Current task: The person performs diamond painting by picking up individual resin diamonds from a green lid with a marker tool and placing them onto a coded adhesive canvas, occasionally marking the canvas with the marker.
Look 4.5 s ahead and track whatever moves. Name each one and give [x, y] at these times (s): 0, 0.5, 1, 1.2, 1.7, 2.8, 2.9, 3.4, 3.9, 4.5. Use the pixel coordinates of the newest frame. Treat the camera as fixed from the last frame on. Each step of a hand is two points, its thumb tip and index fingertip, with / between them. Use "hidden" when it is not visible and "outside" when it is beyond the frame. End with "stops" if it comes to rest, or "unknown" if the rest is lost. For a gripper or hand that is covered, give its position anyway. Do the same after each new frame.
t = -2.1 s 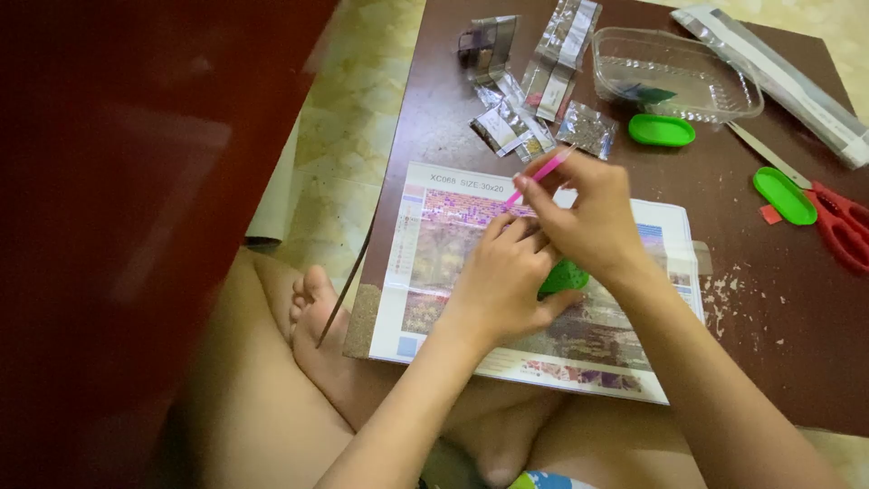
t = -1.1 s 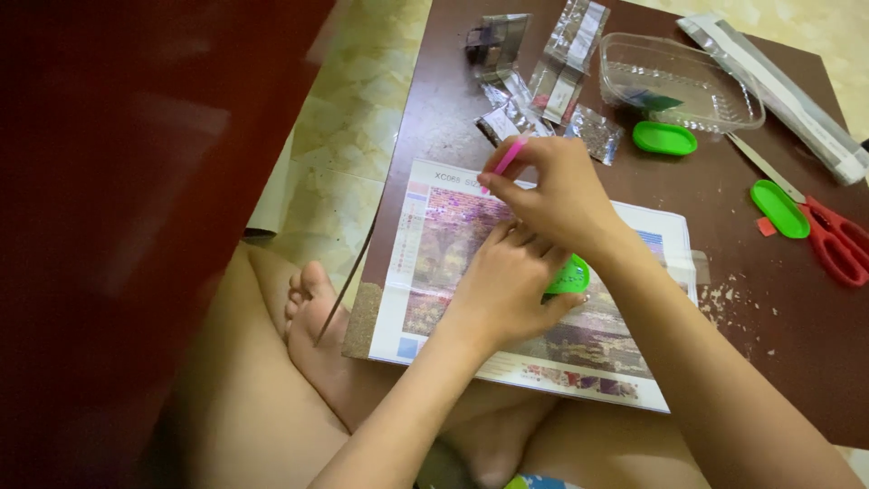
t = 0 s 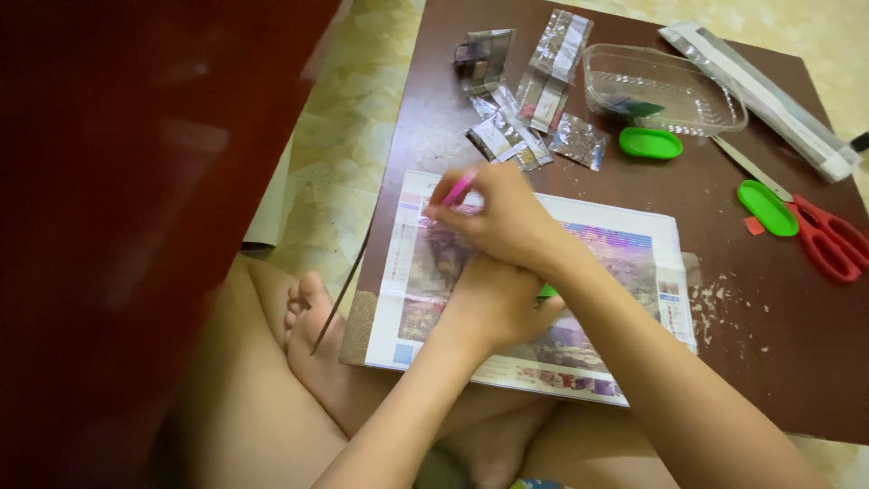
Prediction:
pink diamond painting pen: [454, 194] [648, 201] [690, 235] [659, 255] [646, 267] [616, 200] [614, 199] [606, 205] [607, 206] [616, 202]
left hand: [560, 299]/[539, 285] [569, 284]/[558, 242] [566, 288]/[560, 249] [564, 296]/[564, 251] [567, 296]/[563, 252] stops
right hand: [432, 218]/[433, 206] [620, 233]/[702, 130] [650, 235]/[635, 204] [625, 247]/[614, 243] [614, 258]/[605, 268] [589, 191]/[583, 207] [587, 191]/[581, 207] [576, 196]/[575, 210] [576, 197]/[574, 211] [590, 194]/[584, 210]

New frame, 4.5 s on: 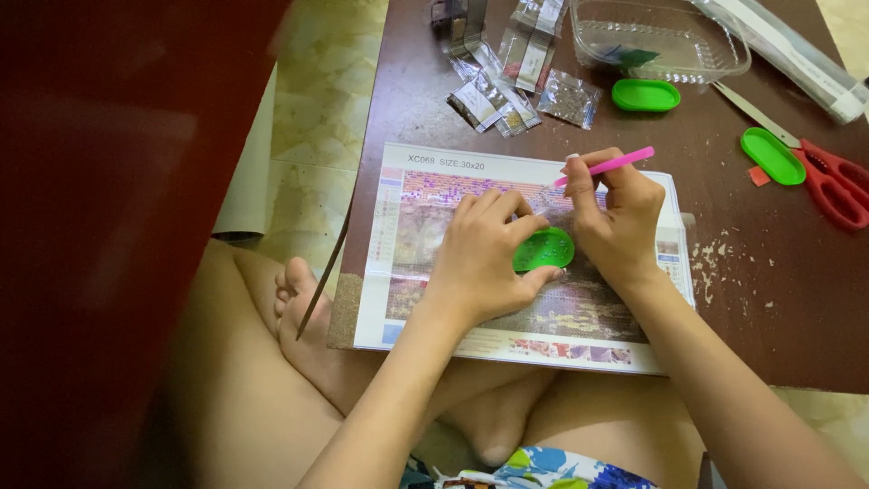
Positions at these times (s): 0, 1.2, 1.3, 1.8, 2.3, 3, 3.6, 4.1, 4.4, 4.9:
pink diamond painting pen: [603, 167] [627, 243] [626, 244] [633, 240] [612, 173] [606, 175] [607, 175] [636, 181] [627, 234] [622, 240]
right hand: [575, 160]/[569, 178] [597, 230]/[590, 237] [596, 231]/[592, 239] [602, 229]/[594, 236] [585, 165]/[578, 180] [579, 169]/[574, 182] [580, 167]/[572, 182] [605, 169]/[593, 184] [598, 226]/[589, 240] [592, 229]/[587, 241]

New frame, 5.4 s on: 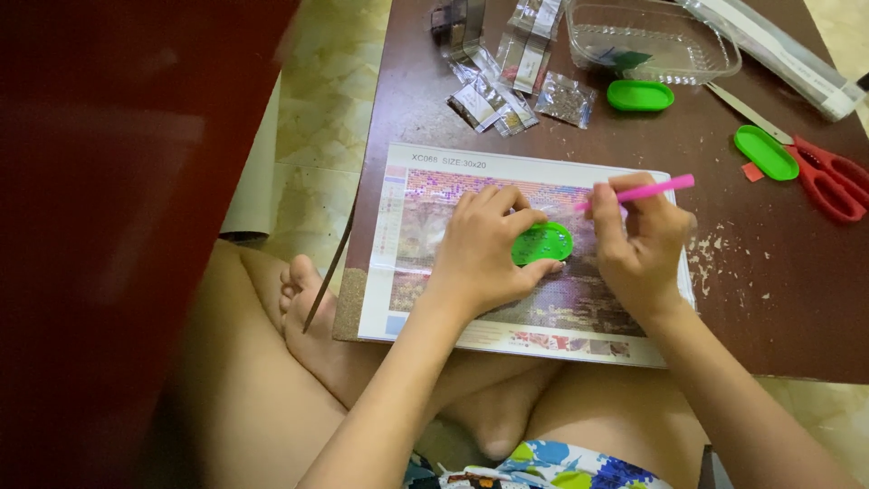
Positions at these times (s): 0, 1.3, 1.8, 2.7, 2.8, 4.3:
pink diamond painting pen: [634, 194] [590, 167] [640, 188] [608, 232] [613, 229] [597, 166]
right hand: [604, 179]/[592, 192] [565, 159]/[557, 174] [609, 178]/[593, 193] [575, 222]/[570, 233] [582, 221]/[575, 232] [574, 160]/[566, 176]

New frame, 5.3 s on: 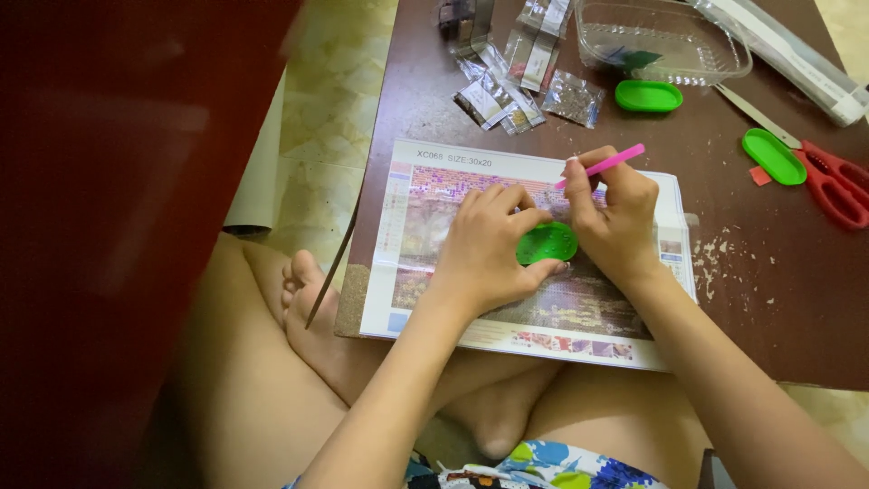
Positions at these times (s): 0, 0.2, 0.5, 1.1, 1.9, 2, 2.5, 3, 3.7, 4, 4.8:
pink diamond painting pen: [600, 167] [616, 164] [609, 210] [585, 217] [583, 220] [585, 216] [657, 205] [651, 216] [636, 217] [652, 201] [611, 157]
right hand: [573, 161]/[567, 176] [586, 153]/[574, 164] [582, 186]/[565, 185] [563, 200]/[548, 190] [565, 200]/[545, 186] [565, 198]/[546, 188] [615, 184]/[595, 160] [599, 210]/[594, 224] [592, 213]/[590, 233] [604, 192]/[595, 211] [568, 155]/[567, 176]

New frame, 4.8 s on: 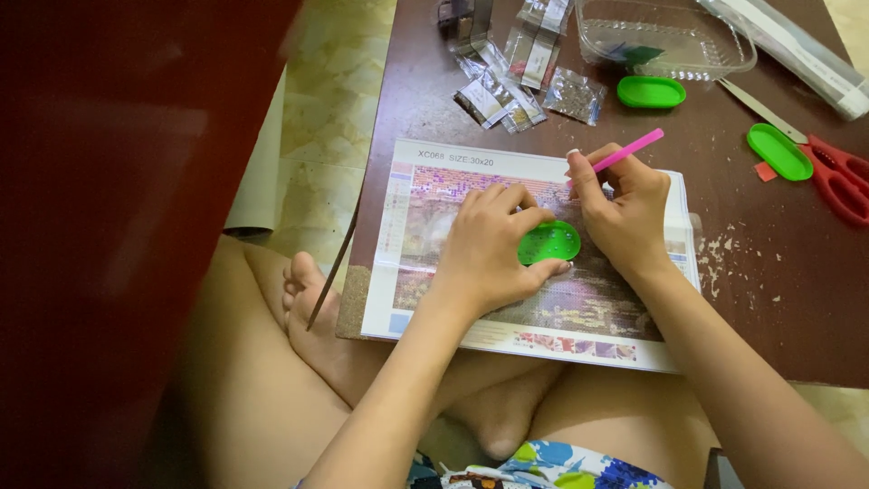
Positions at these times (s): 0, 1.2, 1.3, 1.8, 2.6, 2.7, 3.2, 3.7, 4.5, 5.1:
pink diamond painting pen: [615, 156] [643, 206] [638, 210] [633, 213] [617, 159] [616, 159] [617, 159] [622, 160] [636, 211] [641, 175]
right hand: [572, 155]/[571, 176] [596, 197]/[592, 218] [594, 203]/[591, 225] [593, 205]/[590, 228] [576, 155]/[574, 177] [575, 155]/[574, 177] [575, 155]/[573, 176] [580, 152]/[577, 175] [590, 204]/[587, 222] [592, 171]/[592, 192]

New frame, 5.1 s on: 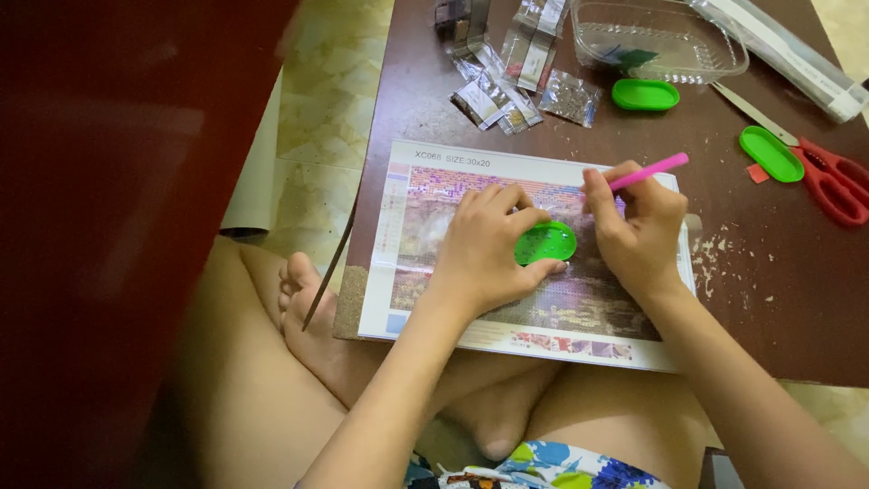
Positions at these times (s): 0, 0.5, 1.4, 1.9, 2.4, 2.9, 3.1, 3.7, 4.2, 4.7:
pink diamond painting pen: [635, 177] [610, 158] [606, 161] [623, 207] [615, 217] [637, 178] [629, 159] [619, 160] [622, 161] [607, 228]
right hand: [588, 172]/[587, 193] [570, 156]/[569, 178] [566, 158]/[567, 180] [577, 203]/[575, 220] [568, 214]/[569, 235] [589, 174]/[585, 197] [587, 157]/[586, 179] [577, 158]/[577, 182] [581, 159]/[580, 181] [579, 188]/[576, 195]

